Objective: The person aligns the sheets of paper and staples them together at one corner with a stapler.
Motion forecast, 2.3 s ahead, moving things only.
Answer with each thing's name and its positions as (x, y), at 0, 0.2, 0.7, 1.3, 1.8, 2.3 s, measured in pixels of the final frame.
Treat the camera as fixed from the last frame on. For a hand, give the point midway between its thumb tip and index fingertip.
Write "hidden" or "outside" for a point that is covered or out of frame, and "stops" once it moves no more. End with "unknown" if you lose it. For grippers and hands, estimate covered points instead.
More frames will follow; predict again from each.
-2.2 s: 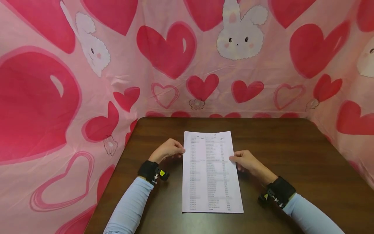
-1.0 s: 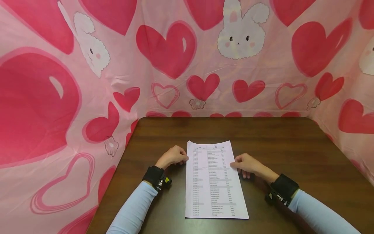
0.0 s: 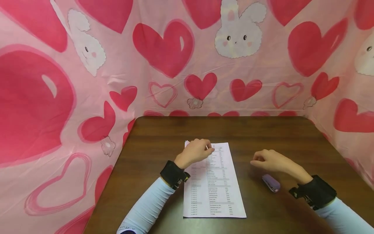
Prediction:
small lavender stapler: (271, 183) (271, 183) (271, 183) (269, 182) (265, 174) (234, 155)
left hand: (210, 152) (225, 157) (251, 174) (261, 180) (261, 174) (231, 156)
right hand: (251, 166) (257, 170) (268, 181) (272, 183) (266, 177) (236, 158)

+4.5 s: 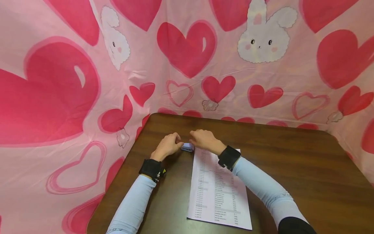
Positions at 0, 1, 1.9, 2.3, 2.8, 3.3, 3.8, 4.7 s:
stack of printed white sheets: (219, 185) (220, 184) (209, 187) stops
left hand: (180, 144) (193, 158) (188, 158) (187, 158) (179, 140) (183, 144) stops
right hand: (190, 141) (200, 146) (196, 148) (194, 148) (192, 141) (189, 145) (190, 145) (191, 148)

